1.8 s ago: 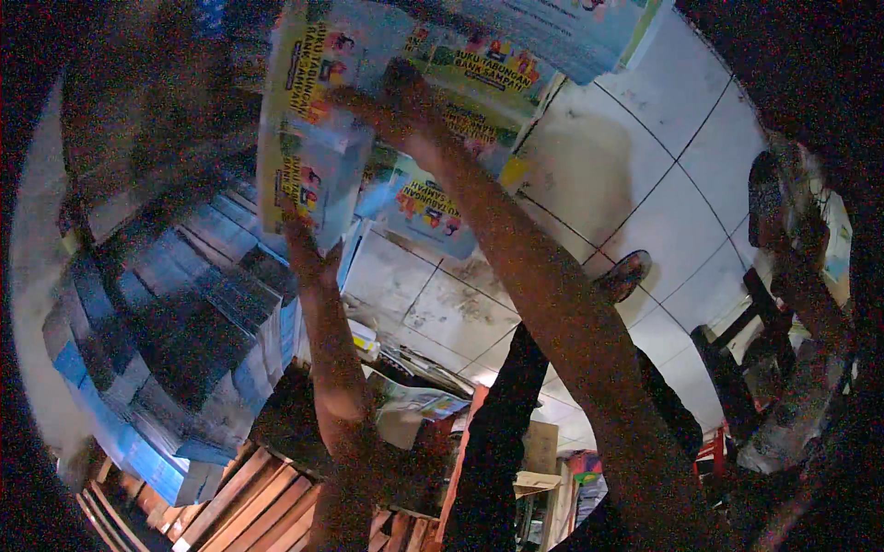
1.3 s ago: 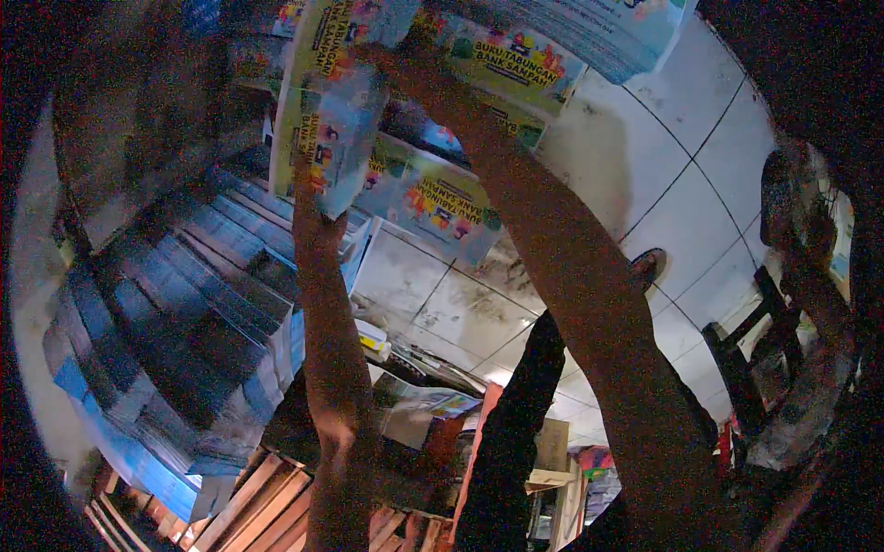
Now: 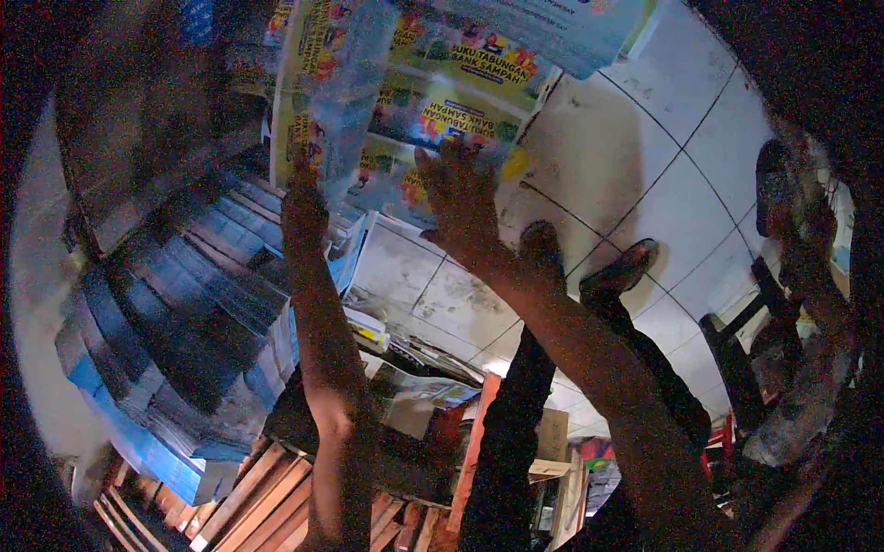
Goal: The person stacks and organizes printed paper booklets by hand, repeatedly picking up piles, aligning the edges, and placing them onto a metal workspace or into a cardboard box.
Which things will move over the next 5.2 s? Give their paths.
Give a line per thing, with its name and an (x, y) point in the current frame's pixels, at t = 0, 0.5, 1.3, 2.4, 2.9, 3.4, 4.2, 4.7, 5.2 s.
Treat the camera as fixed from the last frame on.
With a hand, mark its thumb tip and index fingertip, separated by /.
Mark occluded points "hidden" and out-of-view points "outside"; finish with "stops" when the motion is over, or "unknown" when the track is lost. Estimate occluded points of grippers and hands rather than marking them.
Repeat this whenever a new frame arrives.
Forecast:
thick stack of printed booklets: (329, 90) (347, 85) (331, 109) (376, 103) (357, 96) (377, 68) (348, 52) (367, 75) (354, 99)
left hand: (297, 158)/(313, 145) (308, 165)/(321, 170) (275, 209)/(324, 192) (354, 251)/(401, 231) (420, 312)/(438, 283) (222, 79)/(245, 70) (262, 18)/(283, 28) (284, 78)/(302, 90) (339, 210)/(342, 211)
right hand: (432, 219)/(427, 149) (443, 225)/(445, 151) (430, 237)/(433, 156) (583, 313)/(635, 246) (673, 422)/(668, 399) (452, 143)/(473, 82) (305, 138)/(385, 75) (319, 212)/(394, 143) (615, 306)/(619, 284)

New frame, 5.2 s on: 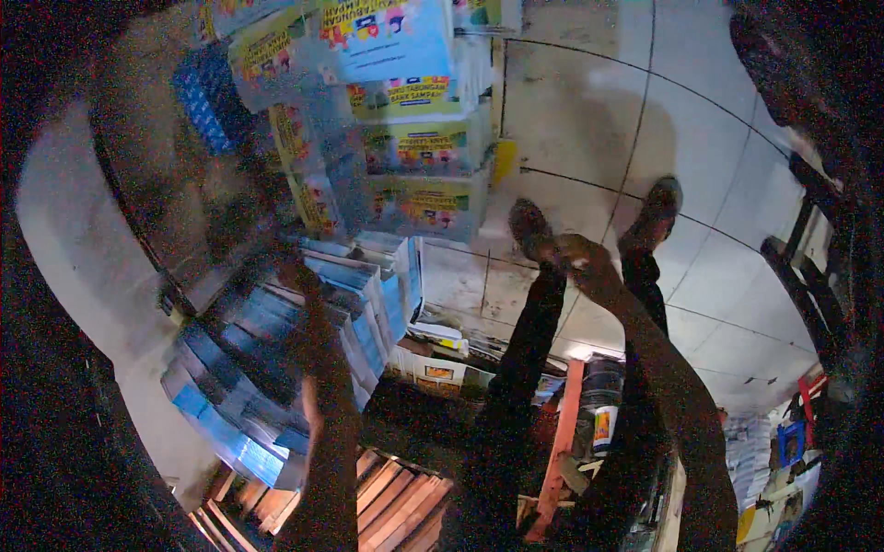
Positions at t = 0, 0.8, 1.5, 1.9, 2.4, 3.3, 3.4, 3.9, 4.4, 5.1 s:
left hand: (333, 245)/(343, 247) outside outside unknown
right hand: (559, 260)/(564, 239) (663, 531)/(655, 515) unknown

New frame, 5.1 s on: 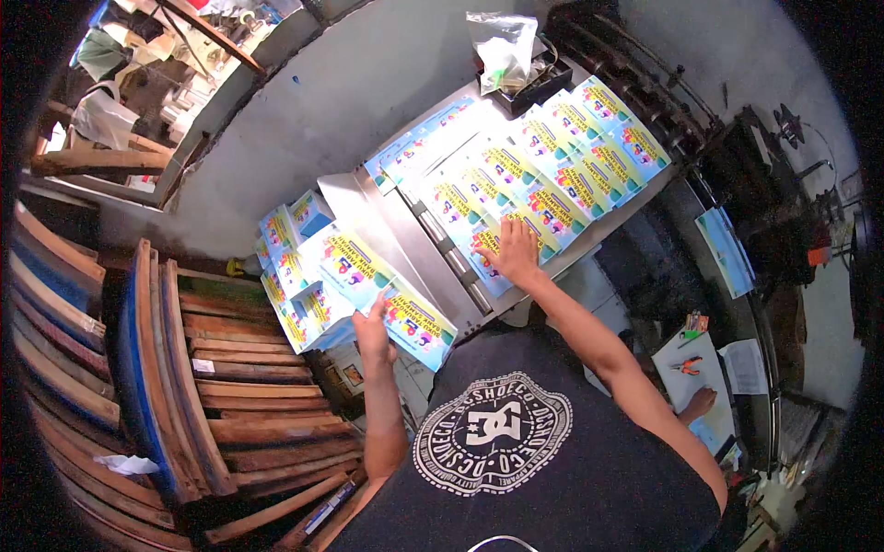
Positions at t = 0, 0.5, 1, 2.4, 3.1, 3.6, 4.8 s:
bundle of blue and yellow booklets: (383, 294) (408, 289) (408, 269) (424, 276) (416, 286) (429, 281) (411, 281)
blue and yellow booklet: (472, 235) (509, 204) (470, 226) hidden hidden hidden hidden
blue and yellow booklet: hidden hidden (471, 226) (471, 226) (473, 231) (474, 233) (437, 269)
left hand: (383, 295)/(376, 286) (387, 292)/(387, 284) (382, 291)/(378, 279) (425, 275)/(397, 272) (409, 292)/(386, 280) (427, 288)/(405, 278) (423, 285)/(407, 278)
right hand: (481, 248)/(503, 223) (522, 208)/(510, 206) (479, 240)/(468, 241) (445, 302)/(444, 291) (497, 250)/(498, 236) (497, 251)/(515, 212) (462, 327)/(453, 295)

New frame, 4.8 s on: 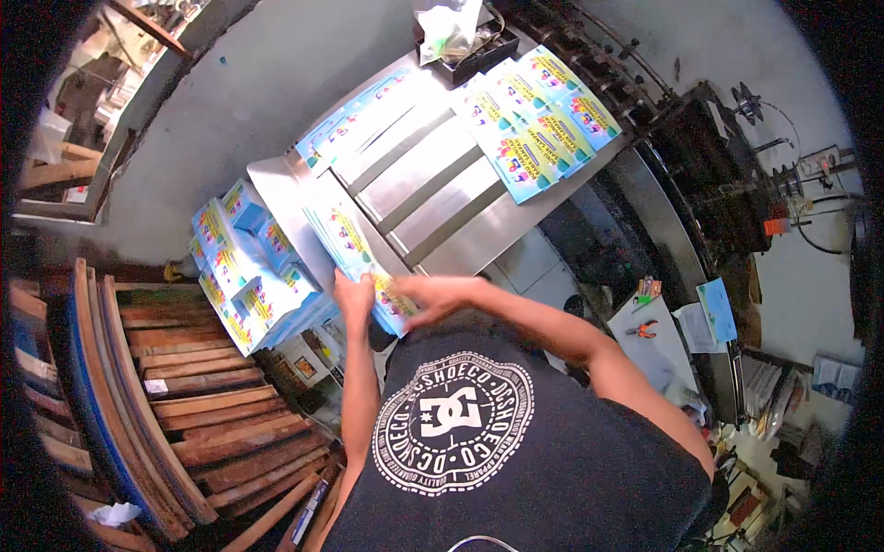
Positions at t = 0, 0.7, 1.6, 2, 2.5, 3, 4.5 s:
bundle of blue and yellow booklets: (352, 262) (359, 251) (359, 279) (346, 262) (360, 262) (354, 274) (355, 272)
blue and yellow booklet: (500, 145) (503, 148) (380, 249) (361, 256) hidden hidden hidden
blue and yellow booklet: (529, 130) (529, 130) (529, 130) (529, 130) (508, 158) (371, 265) hidden
blue and yellow booklet: hidden hidden (554, 118) (554, 118) (554, 118) (554, 118) (499, 158)
left hand: (364, 266)/(347, 260) (360, 256)/(355, 247) (364, 262)/(358, 257) (359, 271)/(341, 260) (361, 274)/(339, 260) (359, 262)/(339, 263) (354, 278)/(327, 266)
right hand: (409, 310)/(397, 276) (514, 159)/(530, 141) (414, 259)/(416, 238) (387, 287)/(381, 266) (508, 167)/(531, 150) (381, 271)/(395, 269) (507, 156)/(531, 149)

